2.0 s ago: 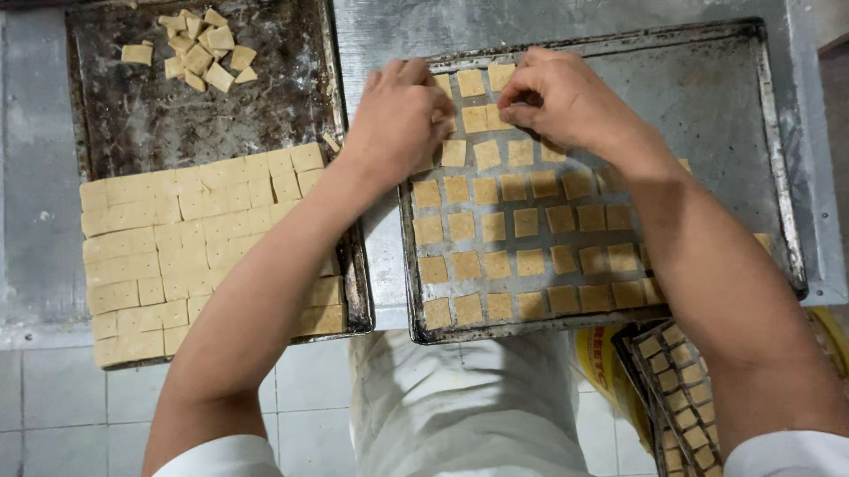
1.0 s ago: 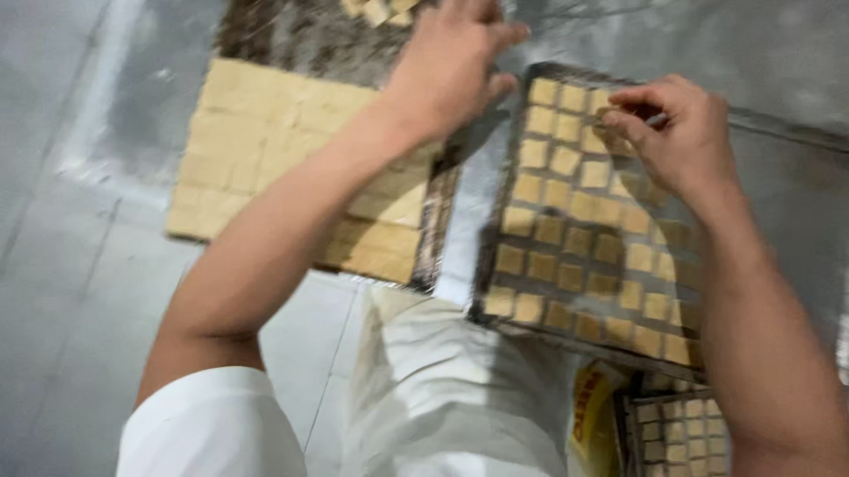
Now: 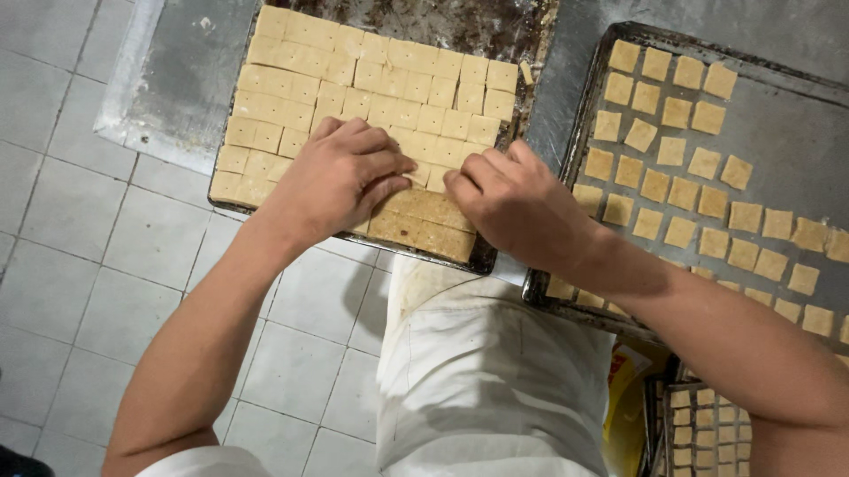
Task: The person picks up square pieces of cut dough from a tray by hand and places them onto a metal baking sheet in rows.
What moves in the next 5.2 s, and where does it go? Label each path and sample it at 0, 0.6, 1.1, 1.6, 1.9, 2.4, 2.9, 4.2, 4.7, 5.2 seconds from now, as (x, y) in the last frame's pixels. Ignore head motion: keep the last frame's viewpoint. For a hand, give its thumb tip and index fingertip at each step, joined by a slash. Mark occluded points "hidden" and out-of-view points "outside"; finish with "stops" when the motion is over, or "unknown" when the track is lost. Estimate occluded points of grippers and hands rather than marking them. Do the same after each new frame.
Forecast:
square dough piece: (417, 174) (558, 104) (795, 169) (767, 152) stops
square dough piece: (443, 180) (655, 104) (808, 184) (798, 160) (821, 172) (820, 167) (819, 175) stops
square dough piece: hidden hidden hidden hidden hidden hidden (466, 147) (548, 104) (825, 223) (801, 209)
square dough piece: hidden hidden hidden hidden hidden hidden (502, 157) (645, 123) (847, 232) outside
left hand: (406, 186)/(409, 171) (550, 106)/(551, 98) (802, 164)/(793, 159) (781, 146)/(790, 143) (798, 152)/(806, 141) (826, 172)/(839, 136) (458, 123)/(475, 102) (535, 114)/(540, 104) (838, 221)/(827, 213) (819, 209)/(817, 202)
right hand: (460, 188)/(458, 181) (682, 106)/(671, 102) (834, 173)/(826, 166) (811, 168)/(816, 150) (829, 172)/(838, 144) (828, 189)/outside (627, 175)/(627, 156) (672, 132)/(659, 126) outside outside

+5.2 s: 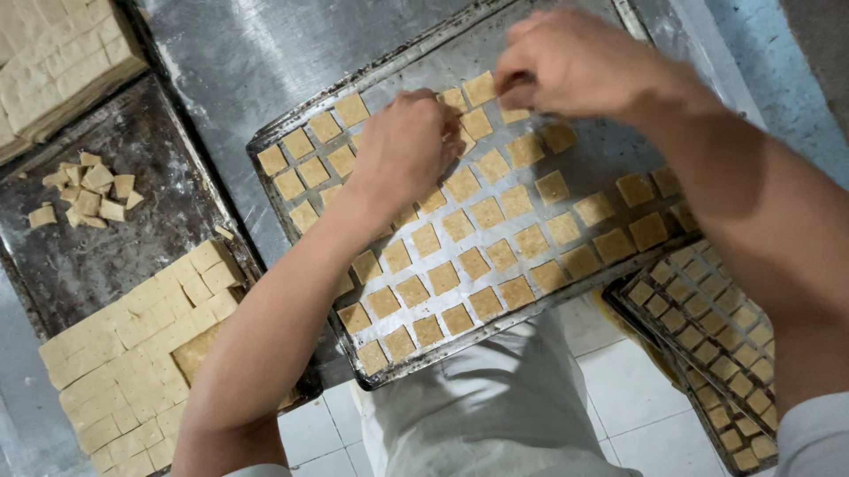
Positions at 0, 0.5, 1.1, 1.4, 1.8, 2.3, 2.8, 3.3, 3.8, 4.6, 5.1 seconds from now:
square dough piece: (460, 138) hidden hidden hidden (426, 149) stops
square dough piece: (515, 110) (506, 112) (476, 121) (467, 133) stops
square dough piece: hidden hidden hidden hidden (97, 368) (97, 360) (48, 322) (343, 112) (371, 94) hidden hidden
square dough piece: hidden hidden hidden hidden (115, 356) (124, 342) (121, 296) (420, 71) (410, 55) (408, 56) (428, 76)
left hand: (452, 141)/(450, 134) (481, 126)/(481, 112) (375, 180)/(350, 140) (113, 335)/(83, 330) (96, 380)/(82, 363) (87, 374)/(85, 362) (35, 341)/(36, 325) (330, 109)/(332, 102) (366, 88)/(358, 72) (373, 79)/(371, 66) (136, 250)/(120, 237)
right hand: (503, 112)/(502, 96) (513, 112)/(508, 92) (471, 117)/(472, 79) (275, 263)/(279, 245) (135, 366)/(131, 346) (146, 336)/(139, 326) (131, 286)/(130, 280) (422, 57)/(419, 43) (381, 56)/(383, 43) (418, 65)/(412, 35) (298, 181)/(303, 163)

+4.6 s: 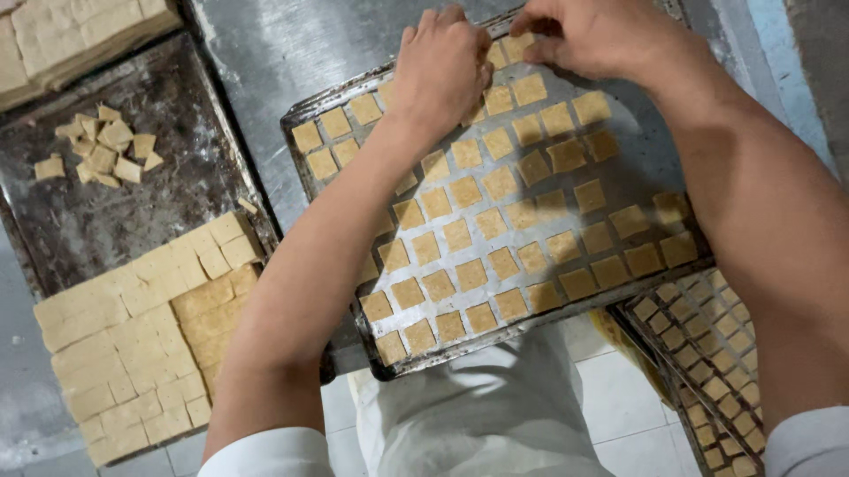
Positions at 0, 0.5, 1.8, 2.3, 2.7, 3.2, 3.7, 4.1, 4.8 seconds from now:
square dough piece: (519, 46) (525, 68) stops
square dough piece: hidden hidden (145, 262) (159, 281) (291, 254) (605, 72) (603, 84) (588, 90) (579, 95)
square dough piece: hidden hidden (159, 259) (189, 270) (346, 196) (649, 25) (663, 70) (656, 68) (630, 40)
left hand: (486, 63)/(485, 49) (229, 191)/(218, 174) (127, 272)/(123, 266) (146, 306)/(144, 295) (262, 270)/(265, 255) (593, 72)/(588, 64) (586, 94)/(583, 75) (589, 83)/(589, 50) (582, 90)/(577, 52)
right hand: (528, 57)/(526, 27) (402, 150)/(405, 133) (171, 253)/(188, 241) (231, 266)/(216, 258) (364, 193)/(367, 190) (656, 47)/(660, 41) (616, 104)/(620, 47) (629, 87)/(634, 28) (637, 59)/(643, 17)

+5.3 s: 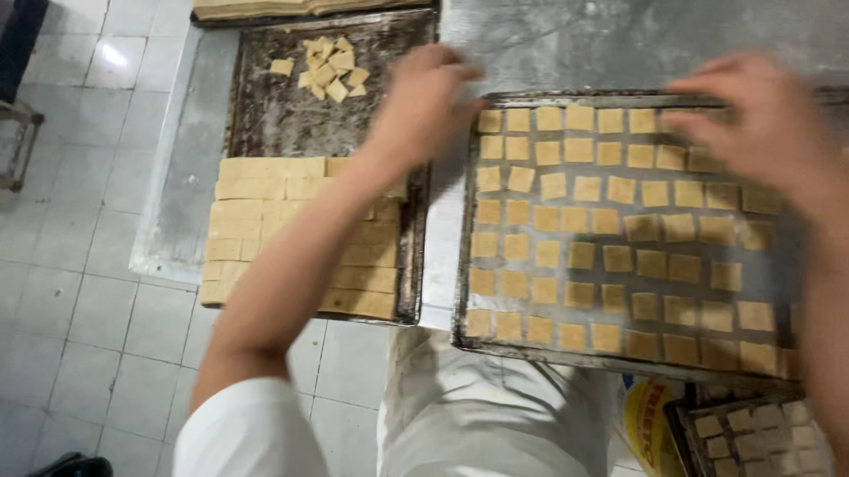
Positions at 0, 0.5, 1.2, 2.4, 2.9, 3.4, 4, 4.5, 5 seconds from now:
square dough piece: hidden (311, 163) (326, 159) (728, 143) (707, 141) (718, 138) (731, 135) stops
square dough piece: hidden (356, 156) (356, 158) (805, 148) (819, 138) hidden hidden hidden hidden
square dough piece: hidden (317, 183) hidden hidden hidden hidden (321, 190) (321, 199) (316, 212)
square dough piece: hidden (319, 187) (319, 187) (319, 187) (319, 187) (319, 187) (319, 187) (326, 188) (350, 180)
square dough piece: hidden (366, 179) hidden hidden hidden hidden (356, 186) (357, 190) (378, 210)
left hand: (483, 106)/(479, 72) (304, 175)/(311, 151) (317, 159)/(312, 153) (747, 142)/(748, 137) (716, 142)/(733, 128) (551, 111)/(548, 66) (302, 194)/(317, 179) (314, 196)/(315, 192) (304, 204)/(305, 196)
right hand: (663, 121)/(668, 83) (348, 159)/(354, 141) (346, 161)/(362, 152) (807, 139)/(814, 123) (815, 151)/(824, 109) (718, 168)/(731, 136) (348, 190)/(351, 174) (347, 185)/(353, 188) (358, 183)/(368, 183)

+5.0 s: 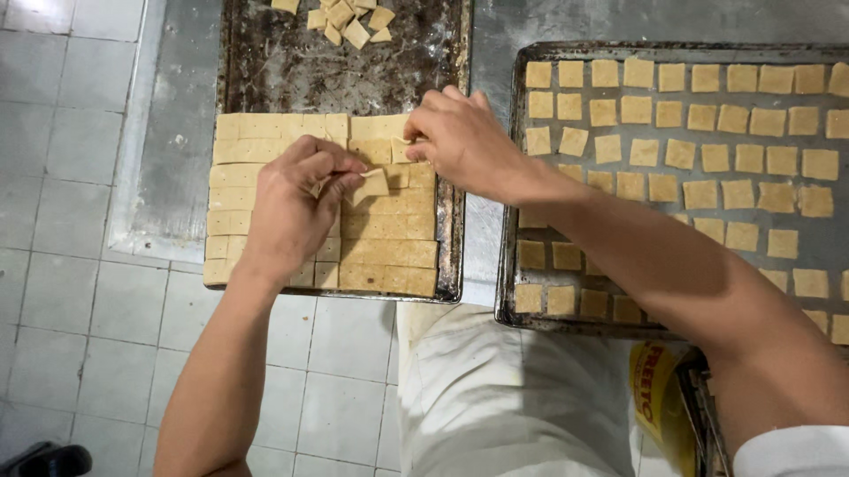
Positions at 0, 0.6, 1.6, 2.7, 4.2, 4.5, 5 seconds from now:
square dough piece: (370, 183) (382, 140) (759, 253) (755, 214) hidden hidden (734, 214)
square dough piece: (405, 146) (458, 176) (821, 249) (810, 259) hidden hidden (763, 259)
square dough piece: (442, 178) (490, 210) (565, 219) (565, 219) (465, 192) (601, 148) outside
square dough piece: hidden hidden hidden hidden (404, 150) (439, 109) (728, 133)
left hand: (357, 175)/(358, 166) (418, 141)/(416, 128) (840, 266)/outside (840, 232)/(846, 203) (402, 149)/(400, 144) (419, 108)/(420, 101) (711, 124)/(715, 116)
right hand: (403, 148)/(411, 147) (495, 192)/(497, 183) outside outside (473, 191)/(475, 186) (622, 147)/(612, 147) outside

